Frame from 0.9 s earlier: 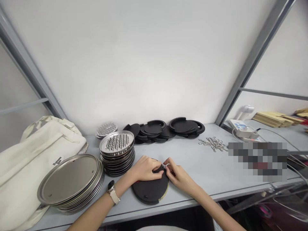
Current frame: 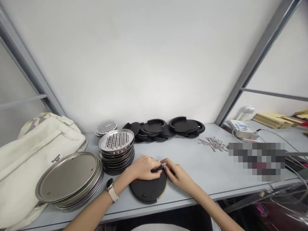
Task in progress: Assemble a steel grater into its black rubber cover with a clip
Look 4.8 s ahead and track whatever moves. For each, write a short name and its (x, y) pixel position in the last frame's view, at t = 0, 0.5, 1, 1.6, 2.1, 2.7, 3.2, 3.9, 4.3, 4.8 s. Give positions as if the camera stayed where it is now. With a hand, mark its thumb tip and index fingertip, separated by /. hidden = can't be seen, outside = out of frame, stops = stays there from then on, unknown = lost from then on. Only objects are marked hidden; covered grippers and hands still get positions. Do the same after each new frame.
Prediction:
small metal clip: (163, 166) (163, 165) (163, 165) (163, 167) (163, 166) (163, 167) (166, 173) (167, 174) (166, 169) (165, 166)
left hand: (159, 171)/(154, 171) (159, 171)/(154, 171) (158, 169)/(154, 169) (160, 173)/(155, 172) (160, 172)/(154, 172) (160, 173)/(155, 172) (160, 173)/(154, 172) (160, 172)/(155, 172) (160, 173)/(155, 172) (164, 165)/(164, 164)
right hand: (165, 166)/(161, 167) (165, 167)/(161, 167) (166, 167)/(164, 169) (165, 167)/(164, 171) (164, 167)/(166, 172) (166, 169)/(164, 171) (164, 166)/(172, 176) (169, 178)/(164, 167) (168, 173)/(166, 163) (167, 168)/(166, 163)

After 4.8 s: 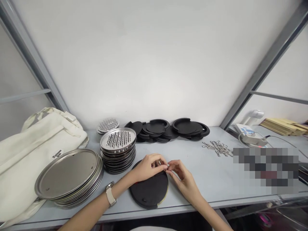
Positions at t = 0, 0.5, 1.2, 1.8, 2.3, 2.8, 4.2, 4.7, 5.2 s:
left hand: (166, 167)/(166, 167) (165, 166)/(164, 167) (161, 175)/(157, 174) (161, 173)/(156, 174) (162, 173)/(158, 173) stops
right hand: (169, 170)/(169, 166) (169, 168)/(167, 166) (165, 168)/(165, 171) (166, 171)/(165, 172) (167, 172)/(166, 170) (167, 169)/(165, 168) (166, 167)/(165, 172) (166, 167)/(165, 172) (167, 168)/(164, 168)

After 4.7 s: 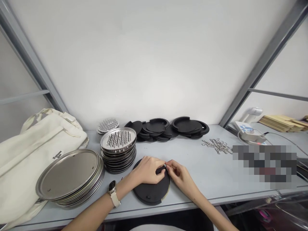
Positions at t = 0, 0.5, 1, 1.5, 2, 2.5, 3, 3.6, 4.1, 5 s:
right hand: (167, 166)/(166, 170) (167, 167)/(165, 166) (168, 167)/(166, 166) (168, 166)/(165, 165) (168, 166)/(165, 164) (168, 166)/(166, 167) (167, 168)/(168, 170) (168, 168)/(170, 171) (168, 169)/(169, 170) (170, 163)/(170, 164)

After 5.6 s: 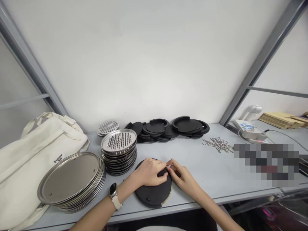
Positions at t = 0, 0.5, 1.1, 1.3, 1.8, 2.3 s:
right hand: (169, 168)/(168, 170) (169, 168)/(169, 170) (169, 168)/(172, 175) stops

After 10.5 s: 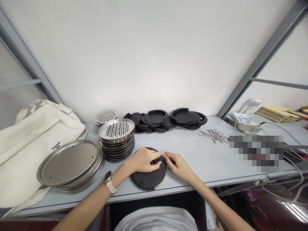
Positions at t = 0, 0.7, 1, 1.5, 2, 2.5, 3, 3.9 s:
small metal clip: (163, 157) (163, 157) (164, 157) (167, 151) (163, 156) stops
right hand: (164, 156)/(170, 164) (165, 159)/(171, 164) (166, 157)/(171, 163) (168, 151)/(171, 159) (165, 155)/(168, 163) stops

